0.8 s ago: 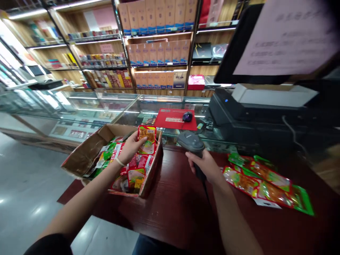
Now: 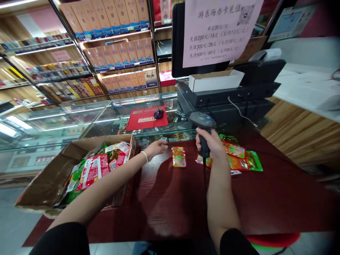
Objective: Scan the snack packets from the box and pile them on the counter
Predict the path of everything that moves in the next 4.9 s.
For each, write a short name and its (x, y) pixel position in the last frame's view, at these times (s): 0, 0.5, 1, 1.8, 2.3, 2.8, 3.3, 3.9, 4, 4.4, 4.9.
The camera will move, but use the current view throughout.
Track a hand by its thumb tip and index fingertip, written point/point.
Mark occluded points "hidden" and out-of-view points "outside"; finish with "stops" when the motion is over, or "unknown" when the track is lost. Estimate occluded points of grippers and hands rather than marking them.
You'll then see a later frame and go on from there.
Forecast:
black barcode scanner: (203, 127) (167, 135) (145, 148) (143, 152) (151, 145) (158, 143) (160, 142) (231, 152) (243, 155) (233, 152) (160, 148)
red snack packet with white stripe: (99, 169) (99, 169) (99, 169) (100, 158) (116, 153) (136, 142) (137, 142) (188, 155) (198, 155) (202, 158) (202, 158)
left hand: (169, 149)/(168, 144) (112, 148)/(112, 146) (98, 157)/(94, 159) (103, 159)/(99, 144) (117, 143)/(126, 143) (135, 145)/(136, 140) (136, 144)/(138, 140) (189, 153)/(189, 151) (198, 156)/(198, 152) (191, 149)/(192, 147) (113, 145)/(116, 142)
right hand: (196, 129)/(198, 132) (159, 140)/(164, 143) (138, 155)/(147, 158) (135, 160)/(144, 161) (144, 150)/(151, 154) (152, 147)/(158, 146) (154, 149)/(161, 150) (223, 154)/(226, 157) (233, 156)/(235, 159) (223, 154)/(225, 157) (153, 154)/(160, 157)

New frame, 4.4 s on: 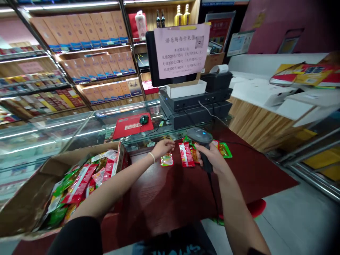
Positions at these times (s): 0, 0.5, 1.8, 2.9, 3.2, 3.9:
black barcode scanner: (202, 142) (145, 147) (130, 155) (151, 151) (183, 146) (188, 145)
red snack packet with white stripe: (109, 171) (109, 171) (88, 159) (98, 152) (145, 149) (178, 157)
left hand: (174, 147)/(175, 145) (101, 152)/(104, 149) (86, 158)/(85, 156) (98, 153)/(98, 151) (144, 147)/(143, 145) (158, 145)/(159, 142)
right hand: (194, 145)/(198, 147) (139, 153)/(146, 156) (123, 164)/(132, 162) (145, 157)/(150, 155) (177, 150)/(183, 151) (181, 148)/(186, 150)

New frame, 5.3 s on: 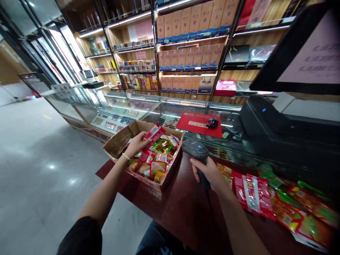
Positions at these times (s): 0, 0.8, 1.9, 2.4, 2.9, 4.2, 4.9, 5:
black barcode scanner: (198, 155) (231, 167) outside (295, 193) (213, 160) (233, 169) (265, 182) (274, 184)
red snack packet with white stripe: (153, 135) (193, 146) (257, 194) (252, 192) stops
small pink-white snack packet: hidden hidden (166, 138) (166, 138) (166, 138) (189, 142) (213, 152) (215, 158)
left hand: (152, 140)/(151, 138) (189, 149)/(187, 150) (256, 206)/(255, 199) (233, 167)/(230, 167) (166, 144)/(164, 144) (191, 146)/(190, 139) (218, 157)/(214, 150) (221, 161)/(217, 154)
right hand: (190, 158)/(196, 163) (221, 169)/(226, 178) (333, 217)/(330, 222) (279, 191)/(282, 201) (205, 163)/(211, 168) (221, 171)/(226, 178) (255, 183)/(257, 187) (262, 184)/(265, 189)

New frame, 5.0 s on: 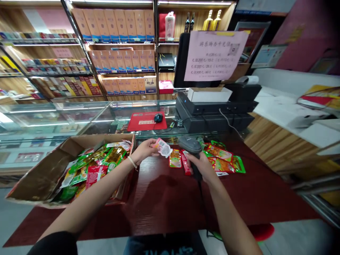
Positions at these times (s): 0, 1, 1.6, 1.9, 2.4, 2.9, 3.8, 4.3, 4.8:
black barcode scanner: (191, 150) (214, 151) (160, 146) (152, 146) (152, 147) (155, 149) (152, 153) (197, 152) (237, 162)
small pink-white snack packet: (163, 147) hidden (193, 155) stops
small pink-white snack packet: hidden hidden (125, 146) (125, 146) (125, 144) (120, 139) (134, 144) (161, 149) (201, 156)
left hand: (163, 148)/(161, 144) (181, 145)/(181, 142) (119, 136)/(119, 135) (119, 141)/(117, 145) (128, 148)/(125, 150) (118, 143)/(120, 139) (130, 147)/(132, 144) (158, 148)/(158, 146) (204, 159)/(202, 157)
right hand: (185, 154)/(189, 156) (208, 152)/(211, 154) (153, 149)/(160, 151) (145, 150)/(152, 151) (146, 151)/(153, 152) (148, 152)/(155, 154) (146, 160)/(153, 160) (191, 154)/(196, 157) (230, 162)/(231, 164)

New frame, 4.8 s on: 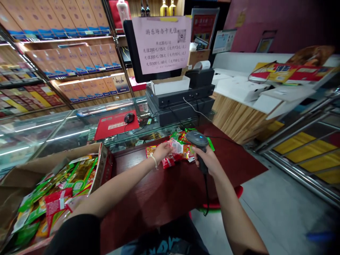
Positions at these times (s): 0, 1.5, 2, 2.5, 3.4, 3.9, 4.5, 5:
black barcode scanner: (199, 145) (115, 156) (117, 155) (122, 153) (155, 148) (193, 144) (203, 145) (163, 145)
green snack packet: (82, 172) (82, 172) (84, 169) (50, 159) (121, 146) (154, 143) (170, 153) (170, 153)
left hand: (176, 149)/(174, 148) (71, 169)/(68, 175) (79, 180)/(80, 166) (53, 158)/(53, 147) (120, 152)/(122, 147) (153, 146)/(153, 144) (165, 145)/(167, 140) (116, 145)/(119, 141)
right hand: (192, 147)/(195, 148) (107, 162)/(118, 161) (109, 163)/(119, 161) (115, 160)/(125, 160) (147, 156)/(155, 157) (186, 146)/(190, 148) (195, 146)/(199, 151) (156, 150)/(163, 152)

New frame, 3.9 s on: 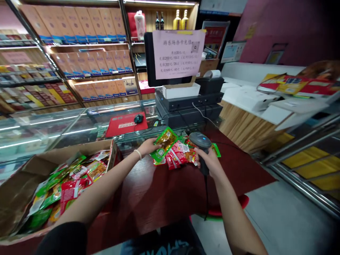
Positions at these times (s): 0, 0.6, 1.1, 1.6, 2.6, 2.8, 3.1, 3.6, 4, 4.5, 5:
black barcode scanner: (201, 147) (211, 148) (173, 146) (129, 153) (125, 163) (124, 165) (128, 163) (172, 160) (180, 172) (187, 168) (169, 167)
green snack packet: (163, 144) (178, 154) stops
red snack packet with white stripe: hidden hidden hidden hidden (69, 186) (62, 185) (62, 165) (134, 151) (147, 158) (156, 154) (162, 170)
left hand: (162, 146)/(161, 145) (172, 146)/(174, 142) (128, 142)/(130, 139) (64, 172)/(67, 170) (64, 176)/(67, 177) (53, 171)/(60, 170) (35, 160)/(42, 161) (116, 153)/(120, 153) (133, 161)/(134, 160) (150, 149)/(152, 149) (127, 154)/(125, 151)
right hand: (195, 148)/(198, 150) (204, 149)/(207, 154) (166, 149)/(172, 152) (121, 159)/(131, 161) (117, 170)/(127, 170) (116, 172)/(127, 173) (120, 171)/(131, 172) (166, 165)/(170, 167) (174, 180)/(179, 182) (180, 172)/(184, 178) (162, 172)/(167, 175)

